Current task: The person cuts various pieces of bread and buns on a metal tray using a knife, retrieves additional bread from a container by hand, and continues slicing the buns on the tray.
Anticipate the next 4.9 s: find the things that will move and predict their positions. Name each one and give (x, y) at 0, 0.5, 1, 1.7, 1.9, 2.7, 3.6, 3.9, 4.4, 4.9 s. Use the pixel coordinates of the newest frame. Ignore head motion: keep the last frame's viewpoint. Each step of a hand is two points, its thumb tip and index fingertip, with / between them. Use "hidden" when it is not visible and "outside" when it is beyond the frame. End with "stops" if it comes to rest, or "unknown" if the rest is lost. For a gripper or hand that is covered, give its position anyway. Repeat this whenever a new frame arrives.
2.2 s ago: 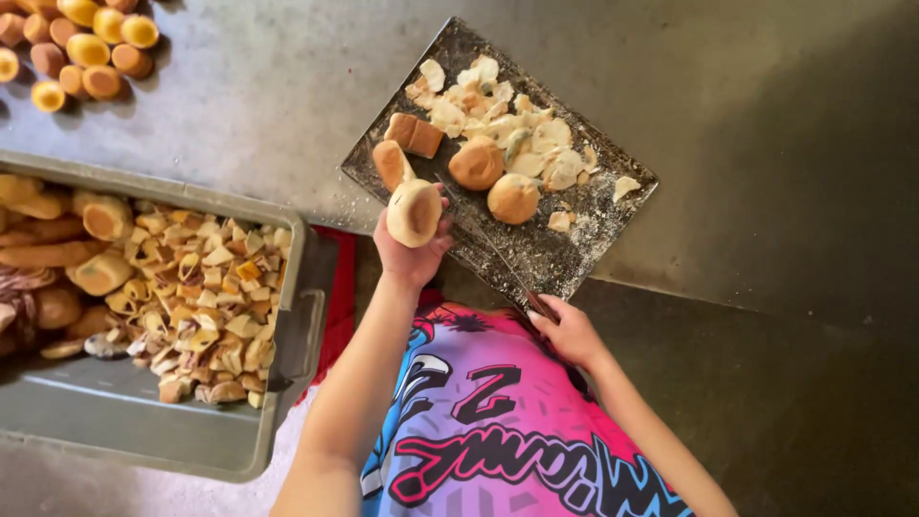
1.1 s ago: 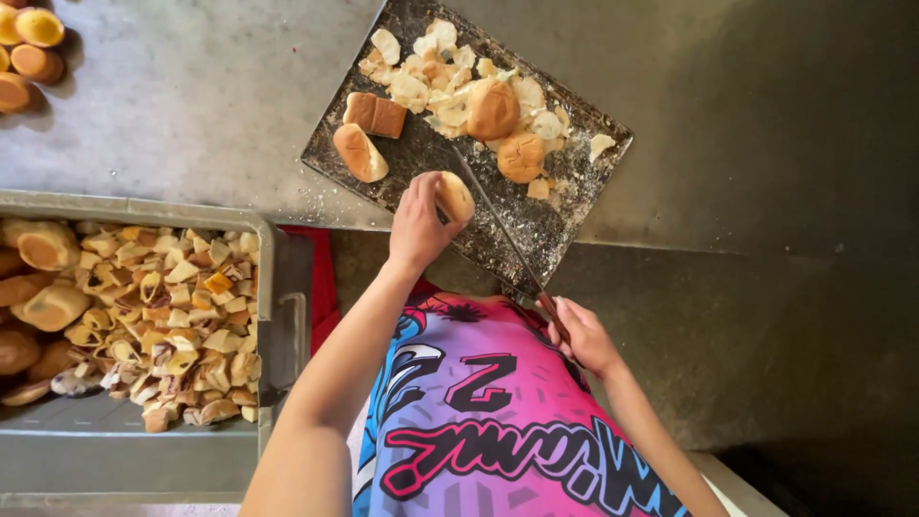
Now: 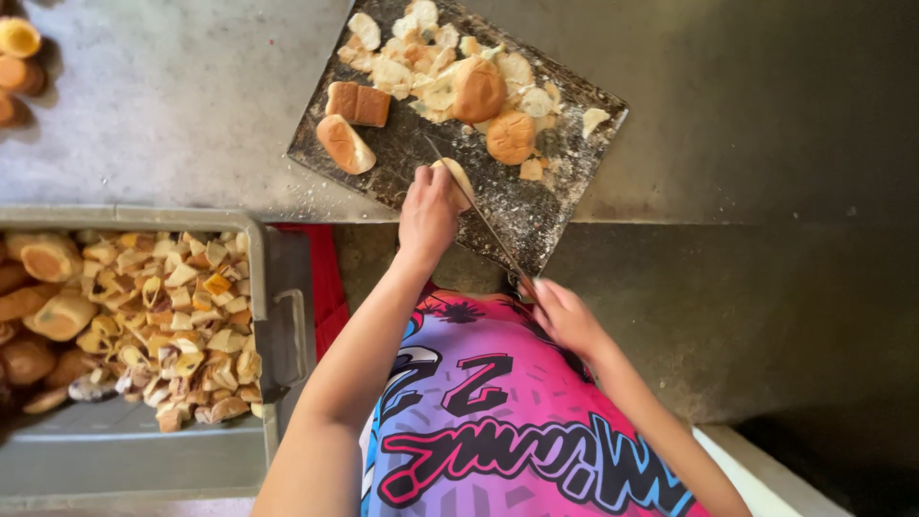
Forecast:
long knife with wooden handle: (491, 230) (476, 235) (494, 249) (565, 321) (556, 275) (497, 239) (551, 293) (547, 250) (500, 238) (520, 262)
left hand: (450, 206)/(446, 174) (447, 212)/(438, 183) (455, 198)/(459, 197) (462, 190)/(458, 172) (450, 180)/(419, 152) (430, 208)/(449, 169) (427, 202)/(439, 177) (463, 199)/(435, 175) (438, 189)/(430, 182) (439, 192)/(428, 186)
right hand: (537, 285)/(519, 296) (521, 284)/(510, 295) (533, 290)/(524, 303) (604, 350)/(583, 354) (587, 305)/(561, 315) (548, 273)/(538, 290) (588, 317)/(572, 329) (593, 304)/(568, 315) (551, 278)/(539, 294) (579, 309)/(565, 326)

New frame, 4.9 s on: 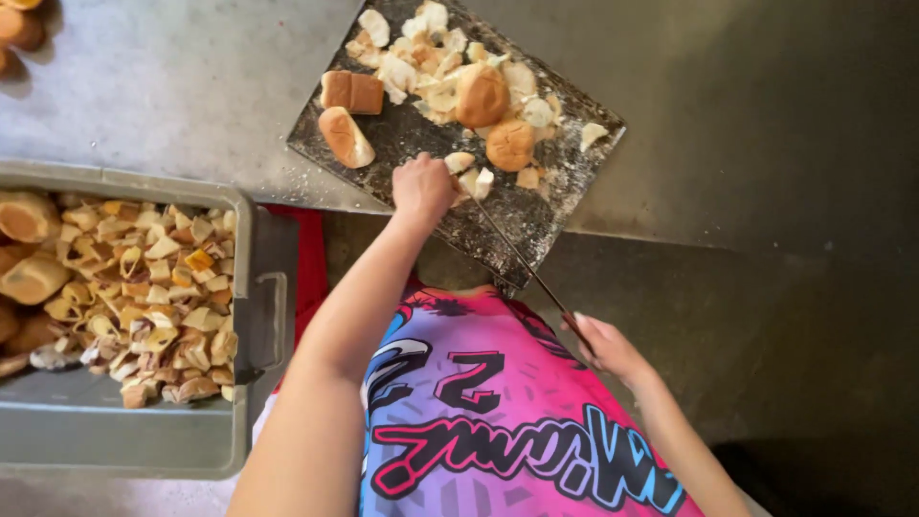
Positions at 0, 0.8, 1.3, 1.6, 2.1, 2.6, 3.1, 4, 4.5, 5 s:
long knife with wooden handle: (524, 264) (470, 213) (543, 287) (561, 255) (509, 271) (509, 217) (466, 218) (462, 213) (460, 225) (457, 211)
pale round bun: (457, 180) (455, 185) (452, 194) (483, 206) hidden hidden hidden hidden hidden hidden
oblong bread roll: (346, 138) (346, 138) (346, 138) (346, 138) (370, 143) (419, 162) (427, 175) (437, 175) (436, 190) (444, 195)
left hand: (451, 188)/(440, 181) (441, 190)/(438, 193) (448, 203)/(429, 183) (471, 216)/(461, 174) (383, 163)/(350, 117) (417, 171)/(399, 145) (436, 203)/(410, 162) (436, 203)/(419, 174) (423, 199)/(439, 167) (437, 184)/(448, 185)
right hand: (580, 315)/(563, 331) (516, 252)/(505, 272) (602, 336)/(581, 352) (601, 312)/(575, 323) (555, 299)/(536, 315) (559, 273)/(535, 288) (522, 271)/(505, 287) (511, 267)/(507, 270) (509, 268)/(506, 275) (503, 258)/(499, 271)

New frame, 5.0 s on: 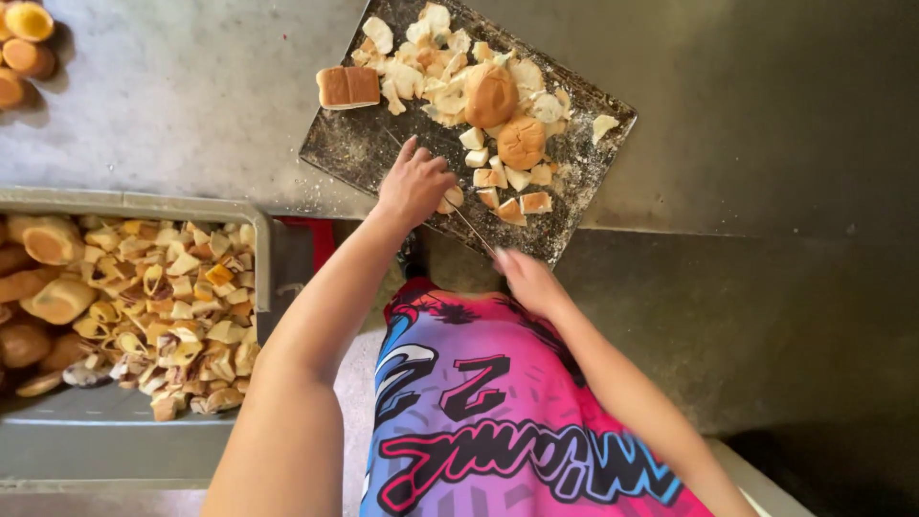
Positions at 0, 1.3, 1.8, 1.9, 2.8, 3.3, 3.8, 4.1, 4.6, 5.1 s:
long knife with wooden handle: (459, 213) (526, 258) (509, 256) (503, 252) (498, 249) (502, 258) (488, 248) (498, 240) (528, 255) (491, 233)
oblong bread roll: (447, 197) (453, 185) (453, 186) (453, 185) (448, 186) (436, 183) (429, 179) (440, 177) (414, 183) (429, 170)
left hand: (439, 186)/(450, 187) (460, 216)/(437, 160) (456, 212)/(437, 165) (457, 212)/(437, 164) (448, 198)/(432, 161) (439, 197)/(420, 156) (441, 216)/(416, 139) (446, 212)/(429, 142) (422, 223)/(397, 134) (428, 204)/(405, 149)
right hand: (507, 259)/(504, 271) (579, 314)/(574, 313) (556, 314)/(555, 312) (552, 315)/(546, 319) (539, 299)/(526, 317) (549, 308)/(534, 325) (538, 297)/(521, 314) (541, 292)/(525, 308) (555, 294)/(533, 304) (534, 282)/(517, 298)

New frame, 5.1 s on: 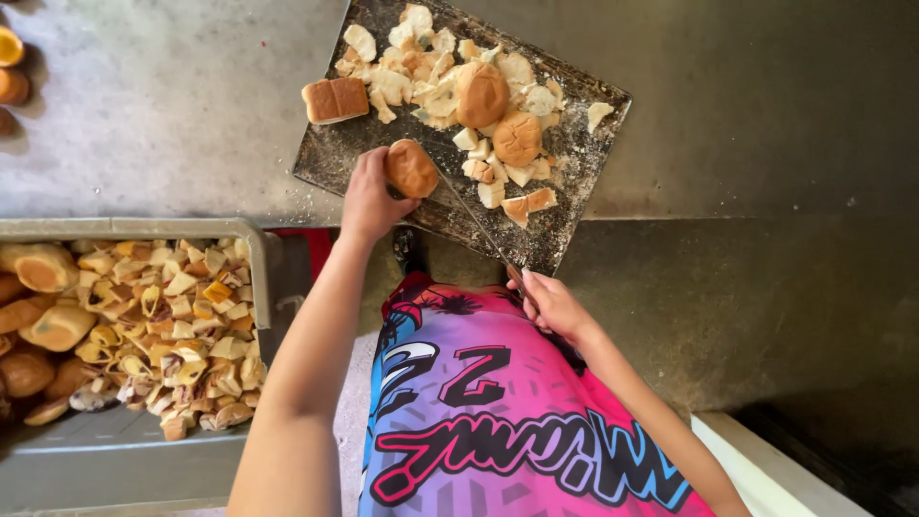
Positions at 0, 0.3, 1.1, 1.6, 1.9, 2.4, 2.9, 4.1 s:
long knife with wooden handle: (480, 227) (481, 223) (458, 213) (458, 218) (450, 212) (527, 248) (463, 221) (521, 261)
left hand: (414, 203)/(385, 150) (414, 201)/(379, 147) (399, 189)/(424, 149) (404, 168)/(416, 159) (405, 165)/(418, 157) (423, 178)/(389, 155) (418, 179)/(392, 172) (419, 196)/(393, 168)
right hand: (527, 273)/(511, 290) (531, 269)/(513, 285) (516, 261)/(508, 280) (505, 254)/(500, 276) (499, 251)/(494, 272) (571, 291)/(552, 307) (518, 263)/(508, 282) (568, 300)/(552, 319)

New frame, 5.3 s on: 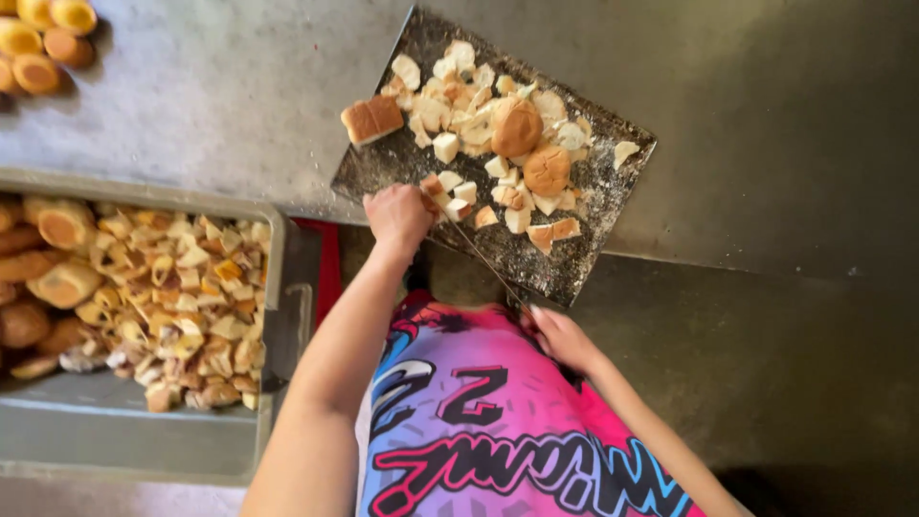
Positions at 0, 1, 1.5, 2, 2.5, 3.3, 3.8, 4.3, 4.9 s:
long knife with wooden handle: (484, 260) (514, 273) (490, 245) (467, 243) (444, 223) (454, 230) (503, 286) (546, 283) (472, 235)
rectangular brown-topped bread: (372, 119) (400, 117) (419, 189) (414, 189) (415, 185) (417, 182) (429, 199) (451, 221) (400, 185)
left hand: (432, 210)/(416, 207) (401, 135)/(384, 102) (429, 230)/(386, 157) (426, 225)/(391, 168) (423, 214)/(394, 176) (421, 208)/(398, 175) (426, 217)/(400, 172) (430, 233)/(455, 188) (399, 216)/(380, 171)
right hand: (535, 306)/(524, 326) (576, 330)/(556, 345) (544, 295)/(526, 313) (514, 282)/(499, 300) (489, 261)/(484, 282) (497, 267)/(489, 289) (565, 339)/(548, 358) (594, 342)/(569, 353) (521, 281)/(505, 300)

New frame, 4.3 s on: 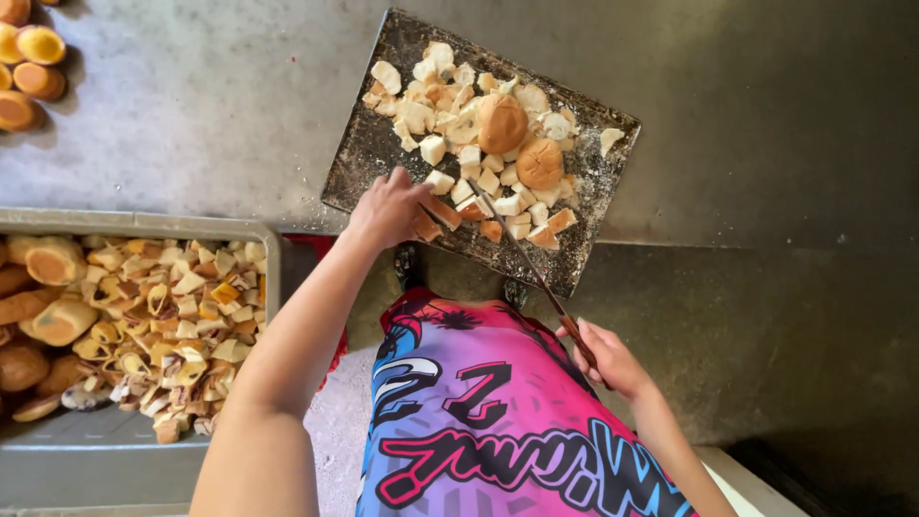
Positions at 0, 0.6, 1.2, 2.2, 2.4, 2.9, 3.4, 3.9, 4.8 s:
long knife with wooden handle: (531, 270) (453, 229) (439, 224) (449, 241) (428, 226) (499, 266) (448, 239) (417, 217) (460, 244)
rectangular brown-topped bread: (432, 217) (378, 185) (383, 183) (388, 180) (387, 181) (387, 181) (390, 183) (384, 182) (388, 189)
left hand: (411, 230)/(432, 184) (379, 216)/(355, 173) (389, 208)/(364, 173) (384, 202)/(375, 181) (382, 199)/(376, 180) (392, 204)/(373, 175) (392, 203)/(375, 187) (384, 197)/(373, 191) (387, 219)/(365, 187)
right hand: (583, 324)/(559, 337) (506, 270)/(493, 290) (488, 267)/(484, 285) (503, 281)/(494, 301) (477, 262)/(470, 284) (547, 306)/(533, 326) (503, 279)/(493, 299) (473, 259)/(468, 280) (519, 289)/(507, 310)

